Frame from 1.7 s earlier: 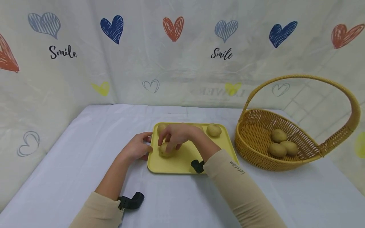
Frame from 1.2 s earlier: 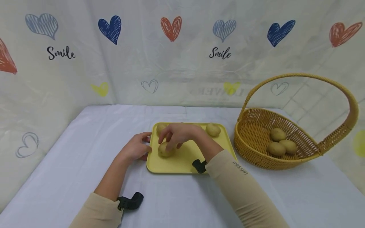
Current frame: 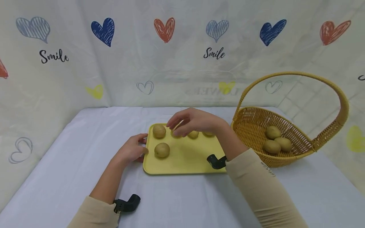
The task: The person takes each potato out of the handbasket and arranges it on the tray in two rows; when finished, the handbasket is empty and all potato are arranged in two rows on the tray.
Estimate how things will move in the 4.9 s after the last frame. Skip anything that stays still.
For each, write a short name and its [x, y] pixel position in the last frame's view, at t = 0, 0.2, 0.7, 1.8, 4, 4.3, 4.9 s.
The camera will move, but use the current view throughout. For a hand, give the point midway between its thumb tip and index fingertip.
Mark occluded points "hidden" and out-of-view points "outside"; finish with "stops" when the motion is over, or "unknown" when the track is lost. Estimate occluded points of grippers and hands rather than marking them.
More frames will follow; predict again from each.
yellow-brown potato: [273, 132] [273, 132] [273, 132] [273, 132] [271, 133] [271, 133] [267, 126]
right hand: [176, 131] [181, 128] [194, 121] [229, 118] [274, 134] [272, 133] [269, 120]

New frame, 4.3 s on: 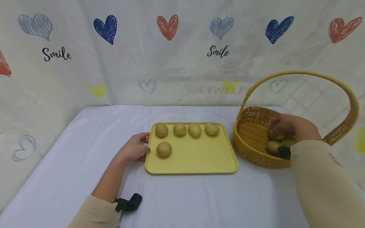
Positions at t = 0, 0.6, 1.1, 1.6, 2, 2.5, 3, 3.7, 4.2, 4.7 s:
yellow-brown potato: [276, 134] [272, 126] [266, 112] [262, 106] [255, 102] [242, 102] [223, 107] [199, 122] [187, 133] [184, 143]
right hand: [278, 134] [274, 120] [269, 107] [265, 103] [260, 98] [248, 100] [226, 105] [201, 122] [189, 135] [186, 145]

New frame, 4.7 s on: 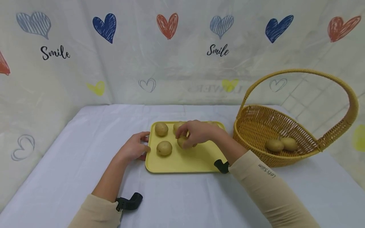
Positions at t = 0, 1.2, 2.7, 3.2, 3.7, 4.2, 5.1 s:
right hand: [186, 144] [186, 142] [212, 118] [232, 115] [249, 112] [260, 117] [274, 139]

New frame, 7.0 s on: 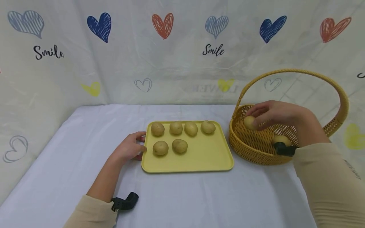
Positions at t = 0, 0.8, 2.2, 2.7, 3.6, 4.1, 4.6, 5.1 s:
yellow-brown potato: [251, 122] [244, 116] [213, 125] [201, 136] [195, 147] stops
right hand: [255, 120] [249, 113] [217, 124] [204, 135] [198, 146] [199, 142] [203, 129] [215, 123]

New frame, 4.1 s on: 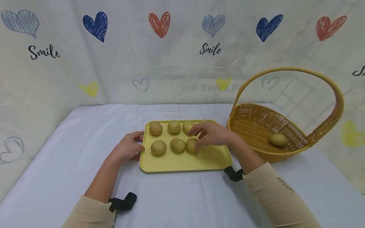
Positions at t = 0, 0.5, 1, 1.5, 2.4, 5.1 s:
right hand: [197, 141] [201, 128] [213, 122] [226, 114] [248, 112] unknown

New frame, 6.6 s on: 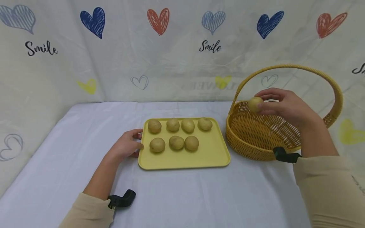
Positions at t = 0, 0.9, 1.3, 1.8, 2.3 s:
yellow-brown potato: [255, 104] [232, 120] [221, 131] [213, 138] [210, 145]
right hand: [261, 102] [236, 120] [224, 131] [216, 141] [212, 145]

